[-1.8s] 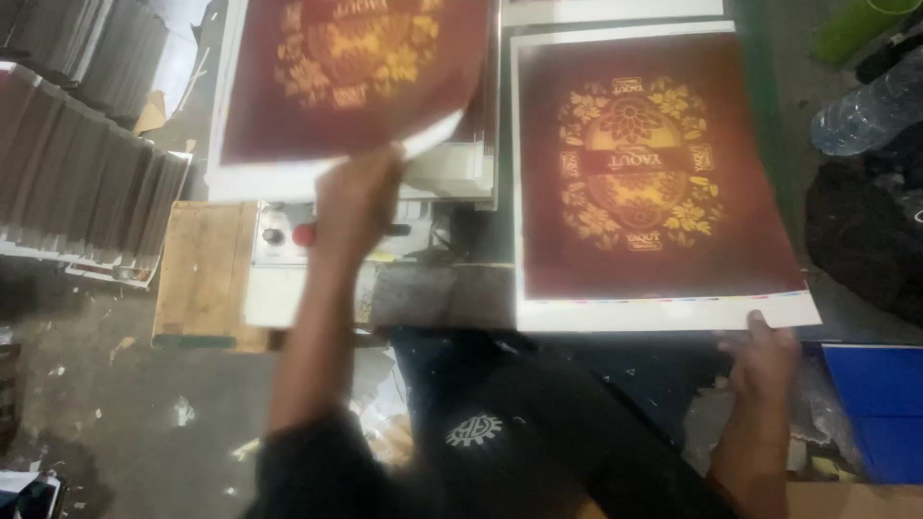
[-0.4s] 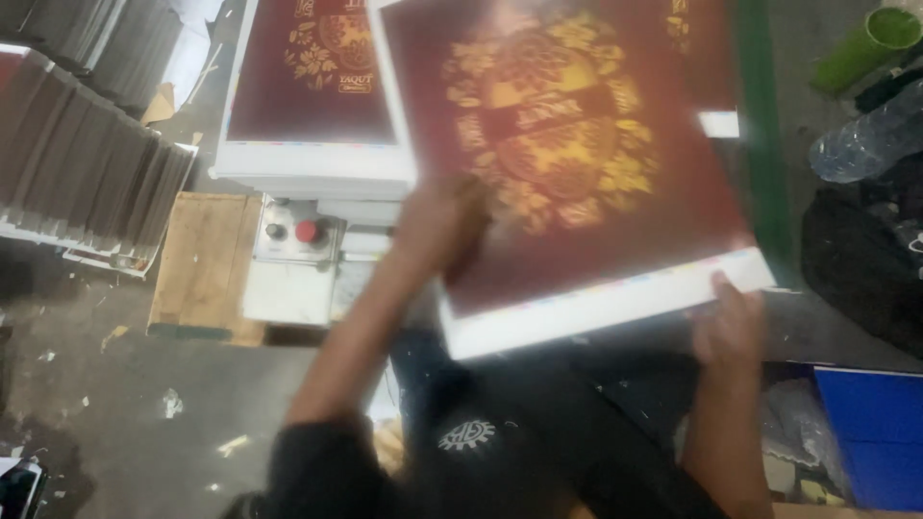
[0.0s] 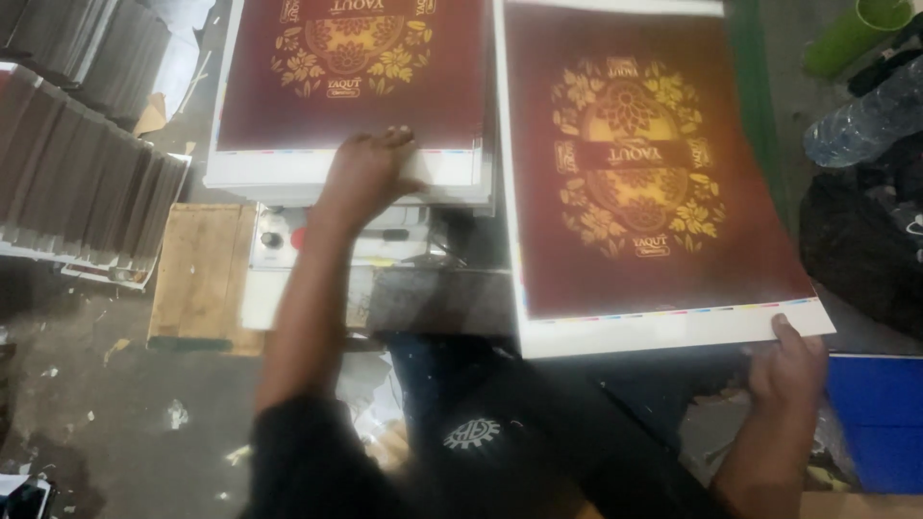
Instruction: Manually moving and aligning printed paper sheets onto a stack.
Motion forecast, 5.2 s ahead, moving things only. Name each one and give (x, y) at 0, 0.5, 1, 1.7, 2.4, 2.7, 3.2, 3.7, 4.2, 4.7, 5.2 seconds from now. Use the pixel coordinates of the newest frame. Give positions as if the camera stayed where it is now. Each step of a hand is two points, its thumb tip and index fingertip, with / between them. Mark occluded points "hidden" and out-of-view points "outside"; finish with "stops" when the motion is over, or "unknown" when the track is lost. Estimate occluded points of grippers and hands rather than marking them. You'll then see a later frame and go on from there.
maroon and gold printed sheet: (639, 161) (629, 168) (616, 96) (618, 19) (618, 19) (618, 19) hidden hidden hidden hidden hidden
maroon and gold printed sheet: (353, 29) (359, 42) (360, 94) (473, 131) (649, 164) (636, 170) (614, 98) (618, 38) stops
maroon and gold printed sheet: hidden hidden (233, 76) (233, 76) (233, 76) (348, 36) (369, 66) (448, 115) (601, 127) (645, 175) (619, 130)
maroon and gold printed sheet: hidden hidden hidden hidden hidden hidden (224, 93) (224, 93) (224, 93) (345, 40) (336, 45)
left hand: (425, 190)/(411, 146) (398, 151)/(397, 157) (463, 225)/(456, 219) (555, 275)/(546, 252) (417, 186)/(405, 155) (386, 137)/(387, 139) (437, 207)/(433, 200) (585, 302)/(568, 287) (462, 187)/(449, 157) (426, 172)/(416, 148) (405, 137)/(408, 140)
right hand: (777, 318)/(782, 298) (745, 307)/(747, 297) (719, 240)/(718, 235) (644, 267)/(631, 259) (782, 321)/(787, 302) (755, 315)/(755, 301) (721, 228)/(717, 223) (612, 276)/(589, 276) (752, 281)/(754, 260) (766, 313)/(771, 296) (717, 250)/(719, 238)

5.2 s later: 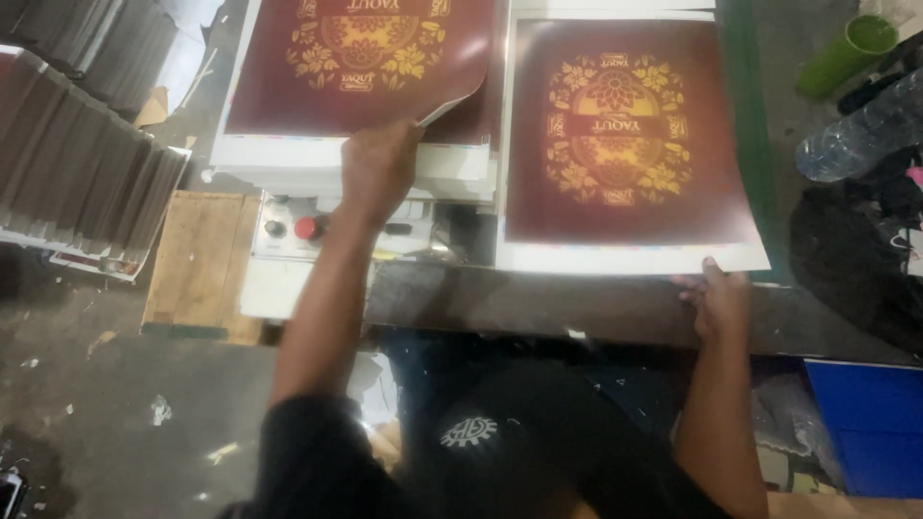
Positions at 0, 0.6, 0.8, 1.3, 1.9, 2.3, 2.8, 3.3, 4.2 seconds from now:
maroon and gold printed sheet: (620, 133) (627, 55) (627, 55) (627, 55) (627, 55) (627, 55) (627, 55) hidden hidden
maroon and gold printed sheet: (368, 26) (350, 11) (427, 34) (576, 122) (633, 177) (621, 119) outside stops
maroon and gold printed sheet: hidden hidden (267, 52) (267, 52) (372, 15) (360, 12) (399, 107) (548, 146) (623, 172)
maroon and gold printed sheet: hidden hidden hidden hidden hidden hidden (260, 25) (260, 25) (369, 13)
left hand: (414, 133)/(416, 137) (386, 73)/(385, 74) (531, 210)/(529, 201) (477, 204)/(476, 182) (448, 168)/(437, 155) (431, 175)/(436, 159) (533, 257)/(534, 248) (454, 206)/(454, 197) (416, 156)/(417, 158)
right hand: (708, 260)/(710, 250) (684, 280)/(685, 263) (602, 261)/(597, 235) (723, 287)/(723, 272) (752, 327)/(760, 319) (730, 242)/(727, 236) (591, 281)/(580, 257) (731, 286)/(739, 272) (736, 306)/(740, 294)

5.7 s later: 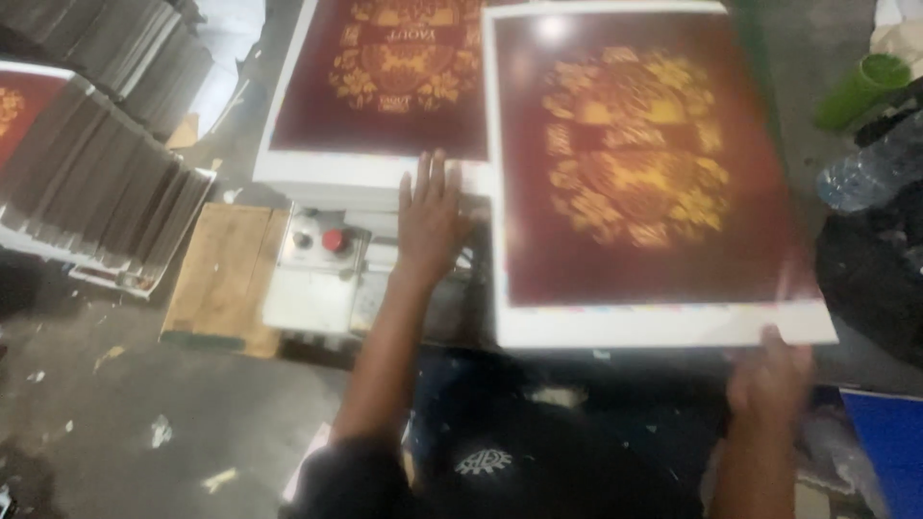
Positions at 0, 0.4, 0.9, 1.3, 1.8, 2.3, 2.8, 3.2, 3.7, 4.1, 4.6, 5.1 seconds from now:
maroon and gold printed sheet: (635, 147) (668, 203) (641, 167) (657, 16) (657, 16) (657, 16) (657, 16) (657, 16) (657, 16) (657, 16) hidden hidden
maroon and gold printed sheet: (397, 43) (406, 52) (404, 46) (417, 60) (547, 154) (692, 204) (663, 215) (657, 166) (657, 119) (694, 75) stops
maroon and gold printed sheet: hidden hidden hidden hidden (368, 44) (368, 44) (444, 69) (431, 58) (398, 64) (381, 85) (583, 143) (687, 207)
left hand: (473, 210)/(464, 175) (448, 192)/(448, 173) (444, 182)/(444, 185) (464, 185)/(466, 177) (559, 287)/(549, 258) (459, 211)/(445, 184) (444, 199)/(449, 196) (440, 189)/(444, 185) (442, 191)/(447, 189) (453, 186)/(458, 177) (555, 266)/(564, 233) (476, 198)/(456, 161)
right hand: (766, 325)/(789, 294) (808, 383)/(819, 363) (746, 295)/(756, 284) (675, 306)/(694, 294) (682, 299)/(678, 279) (818, 379)/(814, 358) (768, 358)/(769, 346) (748, 300)/(743, 297) (699, 232)/(719, 221) (626, 219)/(640, 203) (692, 300)/(702, 280) (797, 359)/(806, 343)

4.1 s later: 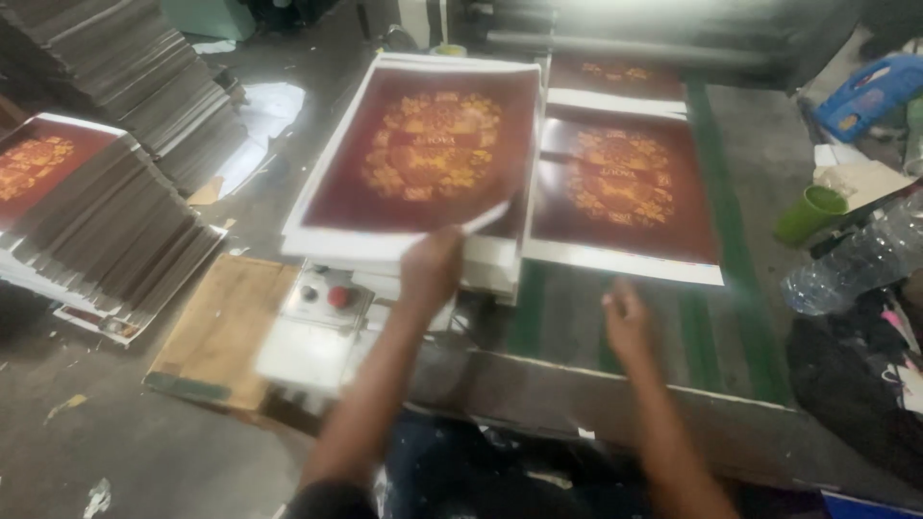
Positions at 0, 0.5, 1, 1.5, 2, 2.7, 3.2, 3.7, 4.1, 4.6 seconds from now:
maroon and gold printed sheet: (430, 144) (563, 197) (655, 281) (643, 241) (622, 186) (646, 124) (646, 124) (646, 124) (646, 124) hidden
maroon and gold printed sheet: hidden (436, 133) (436, 133) (456, 126) (445, 126) (568, 173) (646, 251) (632, 229) (662, 152) (662, 152)
maroon and gold printed sheet: hidden hidden hidden hidden hidden (437, 125) (437, 125) (455, 131) (467, 130) (563, 188)
left hand: (457, 248)/(462, 241) (542, 326)/(551, 296) (475, 264)/(460, 231) (467, 246)/(456, 245) (458, 234)/(455, 235) (584, 348)/(583, 314) (476, 260)/(459, 227) (475, 249)/(457, 237) (469, 210)/(477, 204) (560, 320)/(566, 295)
right hand: (607, 297)/(621, 286) (668, 376)/(676, 358) (770, 445)/(779, 430) (720, 382)/(719, 372) (697, 281)/(686, 282) (656, 337)/(651, 335) (758, 420)/(767, 403) (714, 348)/(721, 340) (661, 353)/(665, 343) (652, 333)/(645, 328)

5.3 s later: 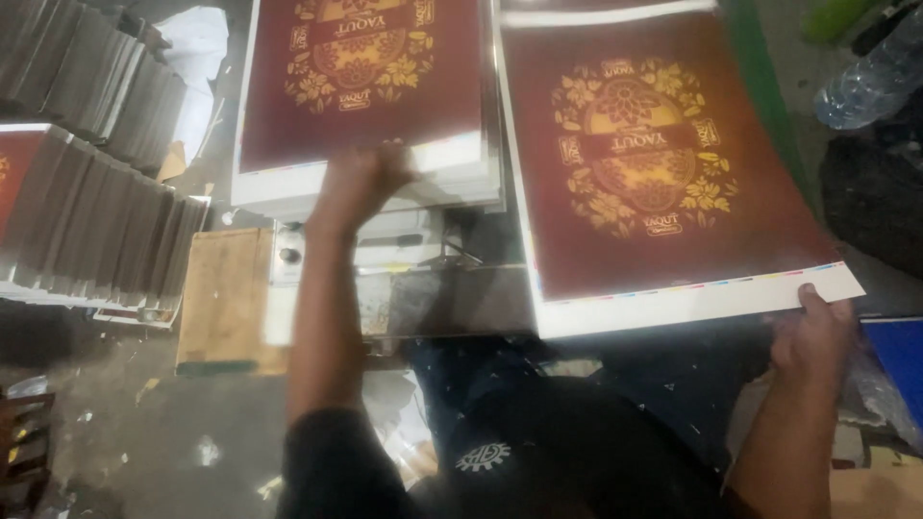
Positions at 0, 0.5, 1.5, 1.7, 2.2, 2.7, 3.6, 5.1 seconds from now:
maroon and gold printed sheet: (637, 151) (630, 120) outside outside outside outside hidden hidden
maroon and gold printed sheet: (361, 36) (380, 65) (580, 92) (634, 105) (665, 140) (632, 129) outside hidden
maroon and gold printed sheet: hidden hidden (355, 29) (355, 29) (349, 21) (371, 73) (507, 79) (660, 88)
maroon and gold printed sheet: hidden hidden hidden hidden hidden hidden (305, 41) (372, 32)
left hand: (415, 176)/(400, 170) (426, 180)/(428, 185) (501, 215)/(496, 187) (445, 200)/(410, 138) (386, 145)/(391, 143) (417, 202)/(418, 198) (589, 260)/(587, 228) (439, 180)/(425, 179)
right hand: (804, 285)/(812, 261) (756, 233)/(766, 221) (714, 252)/(713, 240) (783, 260)/(787, 246) (806, 290)/(807, 280) (745, 247)/(754, 237) (635, 232)/(629, 220) (717, 205)/(715, 206)

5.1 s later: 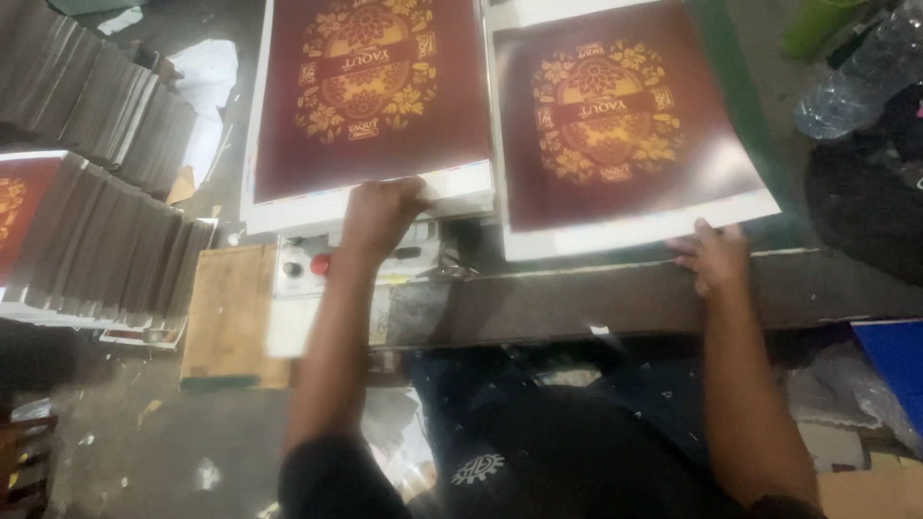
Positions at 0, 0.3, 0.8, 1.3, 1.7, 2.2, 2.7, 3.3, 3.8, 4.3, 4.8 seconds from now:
maroon and gold printed sheet: (609, 115) outside outside outside outside outside outside hidden hidden hidden hidden
maroon and gold printed sheet: (366, 69) (366, 64) (474, 102) (605, 128) (628, 165) (606, 121) outside outside outside outside hidden
maroon and gold printed sheet: hidden hidden (308, 88) (367, 69) (344, 79) (344, 78) (412, 107) (583, 137) (645, 156) (623, 155) (601, 81)
maroon and gold printed sheet: hidden hidden hidden hidden hidden hidden (257, 104) (257, 104) (365, 53) (363, 57) (355, 57)
left hand: (432, 200)/(419, 199) (354, 141)/(363, 122) (574, 273)/(570, 250) (433, 226)/(424, 189) (395, 192)/(398, 193) (406, 193)/(402, 192) (520, 233)/(520, 219) (440, 197)/(420, 138) (400, 158)/(404, 156) (416, 183)/(410, 189) (364, 146)/(368, 145)
right hand: (700, 220)/(699, 221) (683, 241)/(690, 226) (602, 243)/(594, 241) (783, 269)/(791, 243) (796, 301)/(804, 287) (735, 213)/(747, 198) (621, 251)/(621, 229) (767, 253)/(769, 239) (804, 301)/(816, 275) (747, 272)/(754, 260) (700, 202)/(706, 194)

